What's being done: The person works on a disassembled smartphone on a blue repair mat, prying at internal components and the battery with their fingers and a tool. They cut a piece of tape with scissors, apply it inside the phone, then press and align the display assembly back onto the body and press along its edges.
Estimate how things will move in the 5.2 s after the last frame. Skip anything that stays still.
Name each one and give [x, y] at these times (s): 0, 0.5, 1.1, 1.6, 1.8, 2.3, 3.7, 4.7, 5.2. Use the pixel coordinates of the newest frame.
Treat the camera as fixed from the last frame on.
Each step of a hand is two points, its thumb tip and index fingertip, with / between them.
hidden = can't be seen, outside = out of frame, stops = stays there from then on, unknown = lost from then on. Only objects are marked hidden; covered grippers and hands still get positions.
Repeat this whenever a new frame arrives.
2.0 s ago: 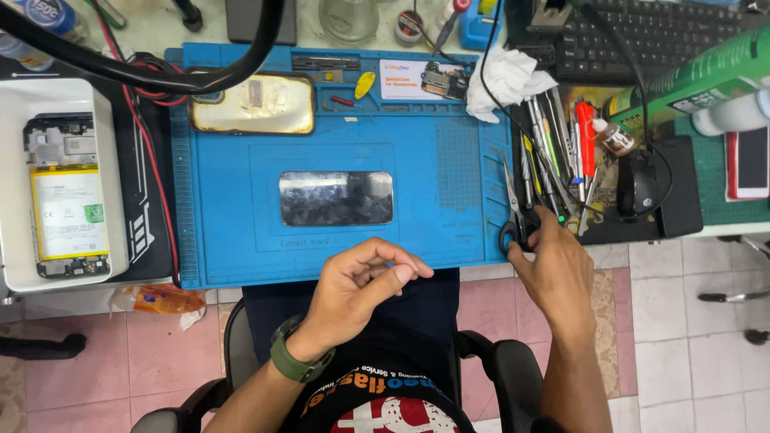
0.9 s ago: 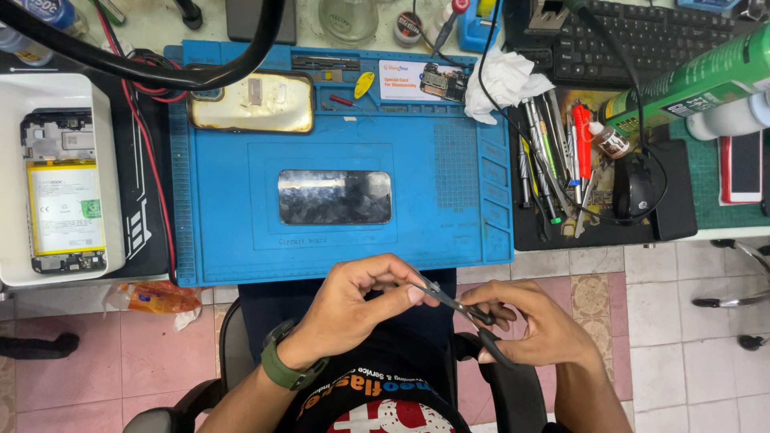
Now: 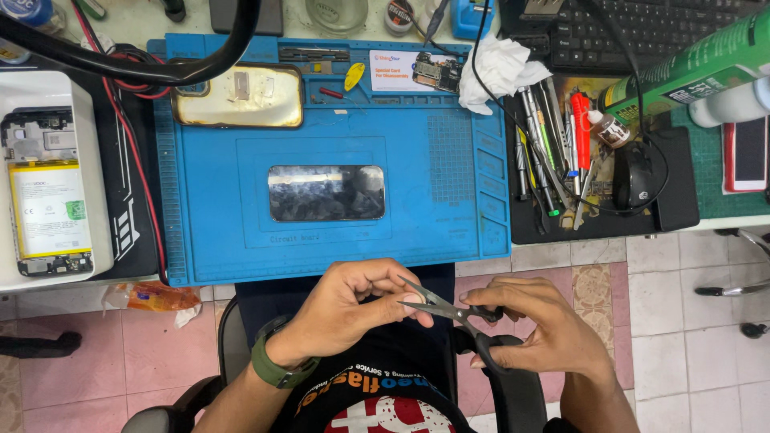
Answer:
black-handled scissors: [463, 316] [506, 200] [508, 180] stops
curved metal tweezers: hidden hidden hidden [555, 162] [540, 164] [433, 255] [445, 229] [401, 176] [394, 171]
black smartphone with loose display: [326, 192] [326, 192] [326, 192] [326, 192] [326, 192] [326, 192] [327, 190] [328, 170] [335, 174]
tiny piece of tape: [422, 300] [416, 284] [390, 267] [390, 265] [392, 263] [395, 261] [419, 222] [373, 171] [361, 167]
left hand: [411, 301]/[421, 296] [400, 286]/[410, 287] [379, 269]/[387, 266] [381, 267]/[387, 264] [382, 266]/[388, 263] [382, 266]/[388, 261] [300, 226]/[317, 151] [324, 156]/[318, 119] [330, 172]/[337, 174]
right hand: [485, 357]/[466, 300] [506, 233]/[517, 200] [433, 252]/[432, 247] [547, 161]/[555, 155] [544, 172]/[541, 164] [437, 265]/[433, 250] [439, 232]/[436, 227] [393, 177]/[398, 175] [389, 171]/[395, 173]

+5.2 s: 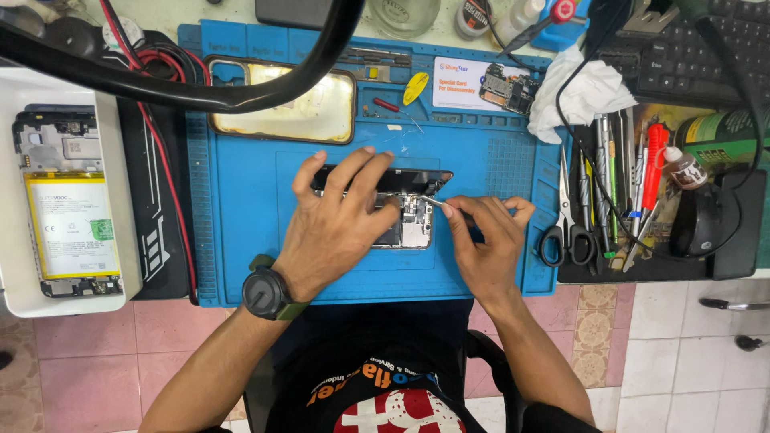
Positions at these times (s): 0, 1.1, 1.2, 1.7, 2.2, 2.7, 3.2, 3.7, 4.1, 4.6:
curved metal tweezers: [448, 207] [444, 208] [445, 207] [445, 208] [530, 226] [584, 219] [599, 217] stops
black smartphone with loose display: [383, 204] [381, 207] [381, 207] [381, 208] [382, 209] [386, 214] [382, 217] [371, 216] stops
left hand: [379, 204]/[387, 207] [397, 221]/[402, 217] [397, 221]/[402, 218] [394, 219]/[404, 210] [391, 215]/[403, 206] [376, 212]/[389, 196] [368, 195]/[363, 175] [359, 200]/[362, 182] stops
right hand: [442, 206]/[448, 208] [444, 209]/[448, 209] [444, 209]/[447, 209] [448, 210]/[452, 210] [530, 225]/[536, 225] [584, 219]/[589, 216] [417, 220]/[419, 206] [418, 226]/[415, 205] [407, 226]/[412, 205] [418, 243]/[419, 208]

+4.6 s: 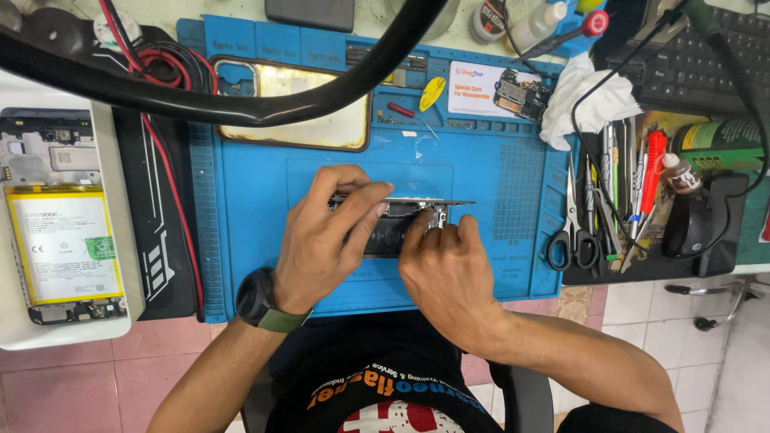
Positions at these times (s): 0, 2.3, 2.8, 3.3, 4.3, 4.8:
black smartphone with loose display: [390, 223] [401, 226] [401, 231] [399, 237] [390, 236] [386, 235]
left hand: [382, 211]/[387, 188] [384, 205]/[372, 188] [389, 212]/[376, 197] [387, 225]/[374, 215] [373, 272]/[376, 227] [372, 274]/[375, 227]

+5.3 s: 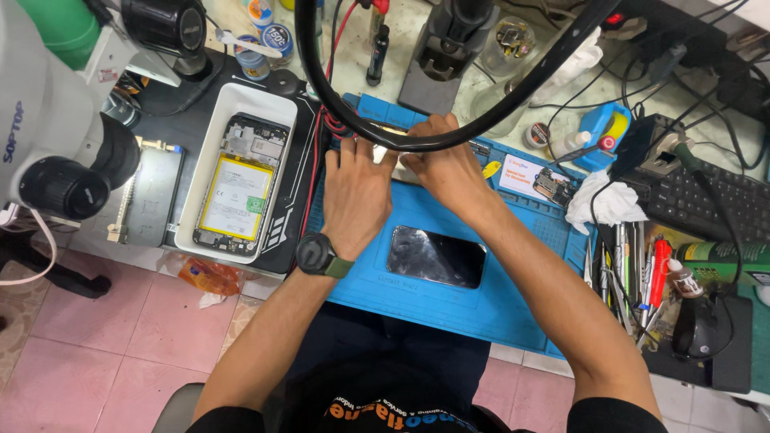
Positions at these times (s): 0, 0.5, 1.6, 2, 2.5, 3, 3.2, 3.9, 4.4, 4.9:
black smartphone with loose display: [437, 256] [437, 256] [437, 256] [437, 256] [437, 256] [443, 262] [443, 263] [448, 253] [444, 246] [441, 240]
small silver metal shield plate: hidden hidden hidden hidden [501, 303] [518, 286] [509, 288] [513, 292] hidden hidden
left hand: [382, 173]/[393, 138] [386, 171]/[394, 142] [385, 174]/[391, 146] [385, 172]/[389, 144] [474, 315]/[481, 267] [420, 290]/[460, 229] [420, 291]/[455, 227] [443, 230]/[442, 217] [428, 232]/[447, 204] [418, 235]/[443, 203]
right hand: [407, 161]/[412, 140] [403, 165]/[415, 139] [403, 167]/[412, 135] [444, 180]/[456, 159] [493, 319]/[519, 295] [513, 299]/[532, 283] [504, 300]/[521, 282] [512, 295]/[524, 292] [451, 293]/[444, 259] [448, 286]/[437, 250]

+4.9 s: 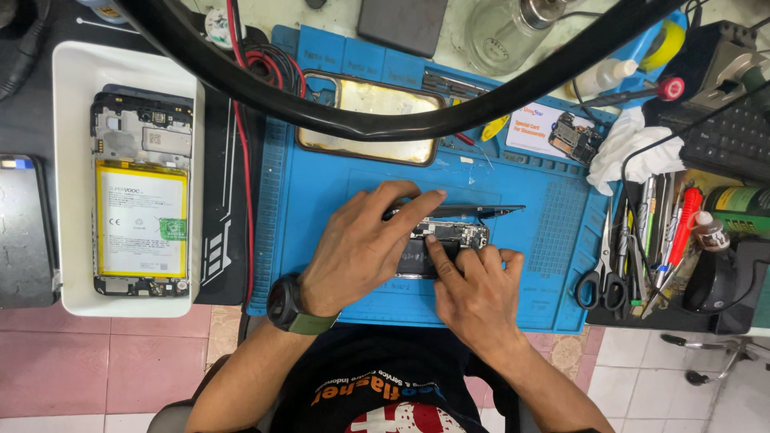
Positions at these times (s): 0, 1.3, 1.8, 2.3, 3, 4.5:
small silver metal shield plate: hidden hidden hidden hidden [450, 265] [431, 249]
left hand: [405, 230]/[436, 193] [408, 230]/[432, 212] stops
right hand: [445, 274]/[429, 236] [443, 279]/[422, 242] [440, 276]/[421, 236] [437, 276]/[421, 239] [454, 262]/[455, 234] [437, 260]/[441, 240]

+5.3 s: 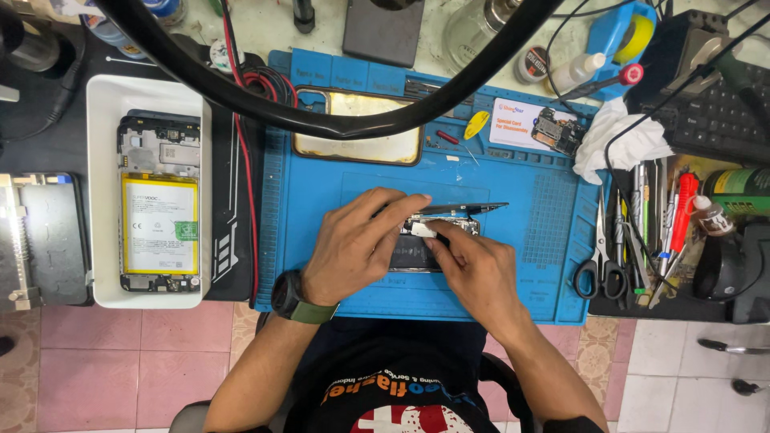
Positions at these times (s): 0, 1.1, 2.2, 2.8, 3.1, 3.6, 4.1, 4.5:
small silver metal shield plate: [422, 230] [420, 226] [465, 257] [447, 248] [445, 250] [427, 253] hidden hidden
left hand: [396, 224]/[425, 195] [404, 232]/[423, 194] [404, 228]/[426, 191] [402, 232]/[426, 197] [394, 243]/[421, 213] [393, 243]/[417, 221] [393, 239]/[417, 215] [398, 239]/[419, 213]
right hand: [429, 242]/[432, 223] [423, 251]/[421, 230] [472, 253]/[471, 247] [460, 250]/[459, 229] [454, 256]/[452, 241] [436, 271]/[437, 252] [440, 254]/[436, 241] [440, 253]/[430, 240]

